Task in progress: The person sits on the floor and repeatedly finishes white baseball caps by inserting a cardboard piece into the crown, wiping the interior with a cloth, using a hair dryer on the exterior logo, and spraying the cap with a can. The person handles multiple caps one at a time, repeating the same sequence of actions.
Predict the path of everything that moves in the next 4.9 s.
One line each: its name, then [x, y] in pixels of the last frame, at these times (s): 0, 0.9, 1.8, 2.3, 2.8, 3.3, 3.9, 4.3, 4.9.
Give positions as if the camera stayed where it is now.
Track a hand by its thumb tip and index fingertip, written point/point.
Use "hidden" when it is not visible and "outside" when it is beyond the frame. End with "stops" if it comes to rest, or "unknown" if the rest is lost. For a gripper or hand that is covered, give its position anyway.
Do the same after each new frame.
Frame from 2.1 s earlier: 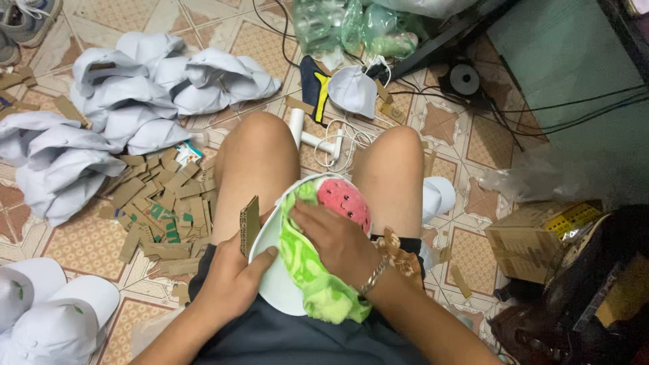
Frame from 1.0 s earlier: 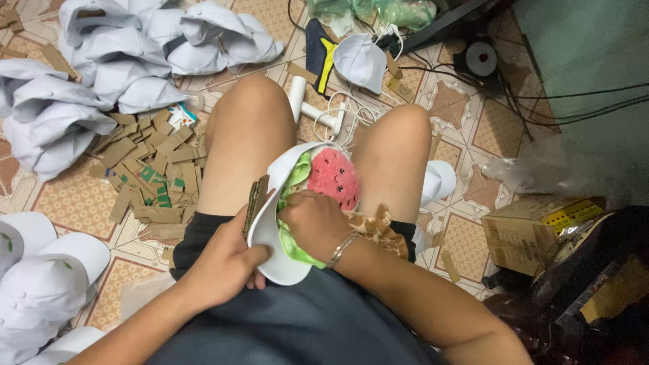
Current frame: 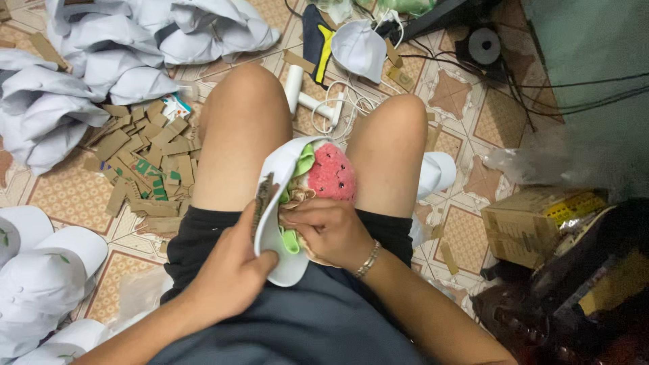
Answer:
white cap with green sprout logo: [287, 208] [297, 175] [300, 177] [311, 194] [286, 190] [262, 191] [280, 209] [321, 177] [302, 78]
green cloth: [294, 198] [331, 147] hidden hidden [311, 149] [309, 173] hidden hidden hidden
bunch of cardboard strips: [264, 201] [318, 222] [323, 220] [328, 258] [326, 262] [340, 224] [376, 282] [265, 242] [213, 112]
left hand: [272, 253]/[272, 193] [290, 259]/[282, 187] [294, 254]/[285, 183] [293, 273]/[300, 207] [285, 278]/[299, 206] [290, 260]/[284, 211] [326, 268]/[330, 225] [277, 235]/[265, 234] [285, 141]/[296, 111]
right hand: [295, 225]/[284, 216] [320, 218]/[318, 196] [322, 236]/[324, 219] [331, 231]/[333, 220] [315, 263]/[316, 258] [306, 216]/[312, 215] [338, 185]/[321, 180] [369, 166]/[337, 154] [354, 81]/[323, 70]

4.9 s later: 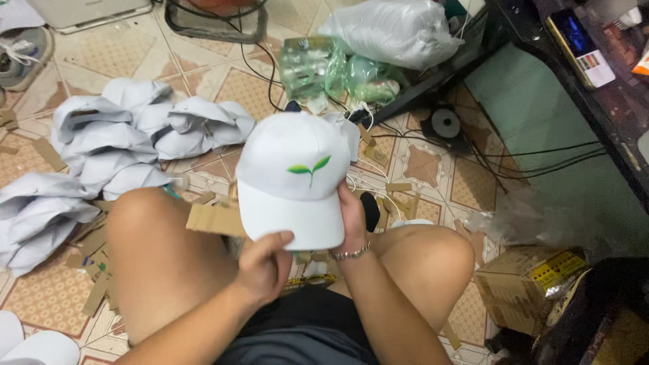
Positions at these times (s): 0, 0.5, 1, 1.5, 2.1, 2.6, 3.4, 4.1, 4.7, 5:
white cap with green sprout logo: [292, 180] [246, 105] [226, 90] [271, 73] [316, 95] [294, 101] [289, 113] [293, 103] stops
brown patterned cloth: hidden hidden hidden [225, 52] [285, 57] [264, 64] [266, 74] [257, 77] [249, 86] [251, 89]
white handheld dryer: [286, 193] [286, 193] [330, 158] [389, 112] [421, 135] [384, 132] [378, 141] [366, 146] [355, 142] [346, 150]
bunch of cardboard strips: [216, 219] [181, 119] [160, 103] [198, 76] [246, 76] [223, 78] [224, 83] [226, 96] [228, 110] [229, 114]
left hand: [279, 239]/[288, 210] [226, 113]/[233, 103] [217, 107]/[215, 89] [243, 102]/[250, 65] [281, 117]/[294, 89] [253, 120]/[273, 93] [247, 127]/[270, 103] [257, 124]/[277, 97] [260, 127]/[278, 101] [259, 130]/[276, 104]
right hand: [337, 177]/[310, 169] [314, 184]/[314, 181] [272, 194]/[277, 192] [369, 126]/[368, 135] [388, 154]/[386, 155] [352, 162]/[355, 170] [361, 163]/[362, 165] [345, 164]/[347, 166] [324, 161]/[324, 161] [321, 164]/[322, 164]

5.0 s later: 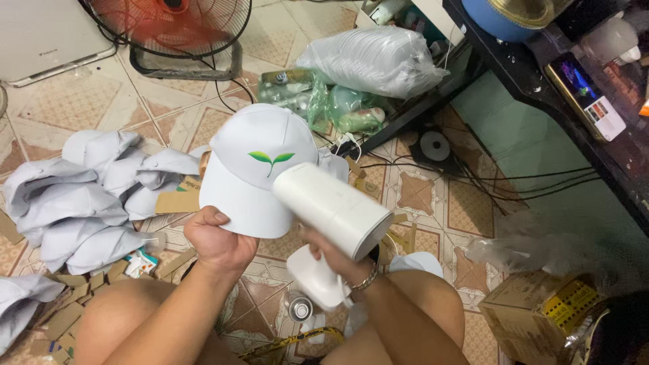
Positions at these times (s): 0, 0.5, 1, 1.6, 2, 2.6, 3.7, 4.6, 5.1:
white cap with green sprout logo: [257, 169] [253, 162] [268, 166] [273, 182] [272, 188] [269, 202] [263, 198] [254, 196] [256, 187]
brown patterned cloth: [204, 161] [195, 161] [238, 155] [237, 156] [247, 164] [249, 181] [238, 162] [224, 155] [207, 162]
white handheld dryer: [331, 223] [331, 218] [322, 218] [360, 194] [353, 207] [325, 230] [354, 200] [366, 220] [376, 202]
bunch of cardboard strips: [178, 199] [173, 196] [230, 185] [213, 190] [228, 193] [246, 199] [192, 176] [149, 180] [158, 197]
left hand: [218, 214]/[240, 169] [220, 212]/[239, 172] [256, 222]/[259, 210] [240, 235]/[248, 219] [248, 237]/[258, 205] [254, 236]/[260, 225] [220, 229]/[233, 208] [191, 234]/[210, 212] [200, 231]/[230, 185]
right hand: [303, 230]/[304, 227] [300, 232]/[297, 227] [312, 230]/[314, 225] [336, 215]/[332, 208] [332, 231]/[328, 224] [335, 251]/[325, 224] [362, 220]/[357, 212] [393, 188]/[374, 192] [375, 209]/[368, 198]

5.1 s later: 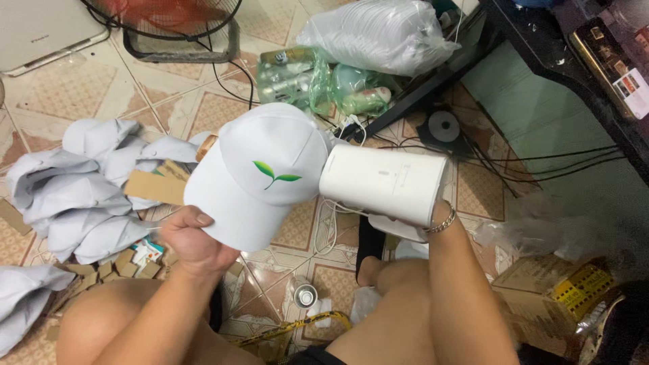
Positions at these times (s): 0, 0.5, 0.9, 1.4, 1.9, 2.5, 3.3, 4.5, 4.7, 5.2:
white cap with green sprout logo: [259, 172] [254, 181] [250, 181] [236, 161] [237, 136] [240, 152] [242, 198] [215, 158] [210, 167] [219, 159]
brown patterned cloth: [207, 147] [204, 169] [198, 167] [177, 157] hidden hidden [218, 140] [165, 126] [157, 154] [169, 151]
white handheld dryer: [383, 186] [352, 198] [346, 196] [341, 191] [351, 185] [385, 193] [395, 201] [353, 175] [317, 200] [297, 207]
bunch of cardboard strips: [158, 185] [166, 199] [162, 198] [145, 195] [140, 171] [123, 151] [100, 151] [99, 152] [110, 171] [129, 172]
left hand: [202, 218]/[232, 171] [214, 213]/[232, 177] [211, 214]/[232, 175] [192, 207]/[213, 154] [169, 190]/[194, 135] [150, 201]/[186, 144] [133, 221]/[181, 187] [172, 179]/[186, 149] [185, 175]/[194, 159] [192, 180]/[195, 154]
right hand: [382, 193]/[375, 182] [355, 210]/[346, 191] [346, 205]/[342, 188] [324, 206]/[325, 202] [315, 209]/[313, 206] [353, 214]/[351, 201] [371, 219]/[370, 204] [335, 186]/[346, 173] [318, 216]/[322, 197] [305, 228]/[305, 214]

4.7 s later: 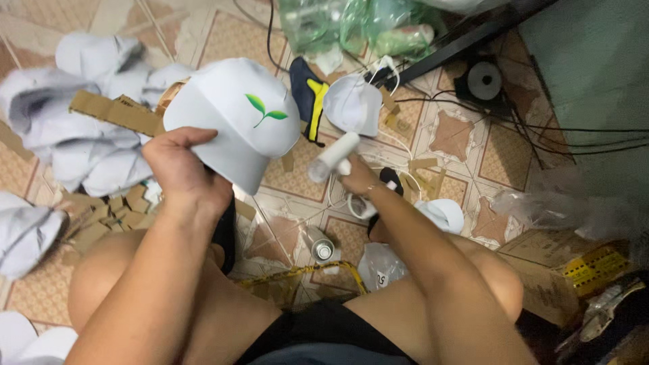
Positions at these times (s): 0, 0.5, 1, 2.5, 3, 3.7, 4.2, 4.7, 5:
white cap with green sprout logo: [233, 120] [244, 110] [244, 108] [333, 118] [329, 111] [333, 123] [320, 118] [297, 109] [312, 126]
brown patterned cloth: [170, 96] [186, 85] [182, 103] hidden hidden [284, 101] [265, 101] [240, 102] [260, 101]
white handheld dryer: [338, 164] [312, 162] [333, 192] stops
spray can: [319, 245] [319, 245] [319, 245] [430, 173] [419, 189] [409, 181] [399, 183] [317, 228] [320, 244]
bunch of cardboard strips: [115, 113] [137, 115] [138, 128] [235, 112] [227, 111] [253, 152] [230, 137] [202, 113] [231, 104]
left hand: [204, 127]/[214, 107] [212, 134]/[215, 100] [210, 131]/[214, 101] [284, 147]/[303, 103] [281, 147]/[298, 100] [314, 184]/[314, 164] [303, 170]/[301, 167] [270, 134]/[274, 111] [294, 144]/[293, 114]
right hand: [334, 180]/[341, 160] [317, 189]/[319, 174] [322, 266]/[307, 232] [383, 177]/[419, 145] [376, 186]/[411, 153] [364, 175]/[405, 137] [360, 182]/[392, 148] [315, 241]/[315, 208] [320, 264]/[308, 236]

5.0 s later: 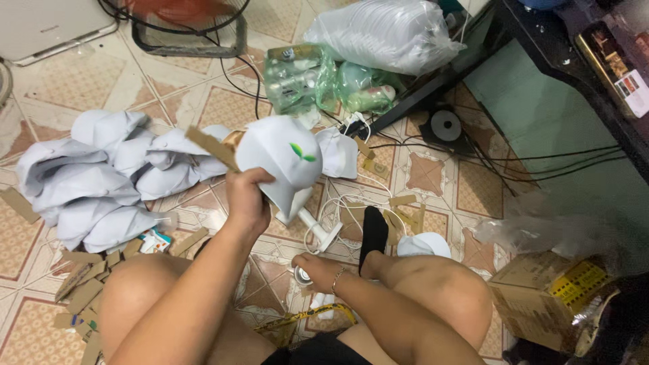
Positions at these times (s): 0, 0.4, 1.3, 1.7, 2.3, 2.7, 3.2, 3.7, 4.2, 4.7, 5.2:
white cap with green sprout logo: [281, 160] [280, 174] [332, 183] [323, 175] [349, 154] [289, 127] [338, 148] [315, 202] [314, 184] [318, 188] [317, 192]
green cloth: hidden hidden [326, 226] [322, 206] [297, 205] [263, 241] stops
brown patterned cloth: [233, 141] [234, 165] [279, 182] [276, 180] [252, 177] [229, 188] [229, 188] [229, 188] hidden hidden hidden
watermelon plush toy: hidden hidden [298, 245] [284, 252] [247, 237] [188, 215] stops
bunch of cardboard strips: [211, 147] [236, 163] [340, 201] [292, 224] [233, 161] [258, 161] [272, 167] [271, 172] [241, 166] [235, 170] [235, 179]
single cardboard strip: hidden hidden hidden hidden hidden hidden [295, 172] [353, 163] [349, 169] [318, 179] hidden
left hand: [266, 176]/[265, 152] [286, 178]/[277, 158] [312, 216]/[316, 188] [297, 228]/[287, 208] [249, 199]/[235, 174] [289, 186]/[274, 175] [289, 199]/[280, 179] [285, 191]/[269, 172] [271, 173]/[265, 162] [273, 178]/[268, 168] [273, 184]/[268, 176]
right hand: [306, 294]/[293, 268] [279, 239]/[297, 204] [367, 172]/[360, 165] [361, 158]/[361, 154] [393, 142]/[397, 138] [327, 181]/[333, 166] [304, 183]/[299, 169] [359, 159]/[353, 155] [343, 162]/[338, 157] [321, 184]/[315, 174] [313, 200]/[312, 193]

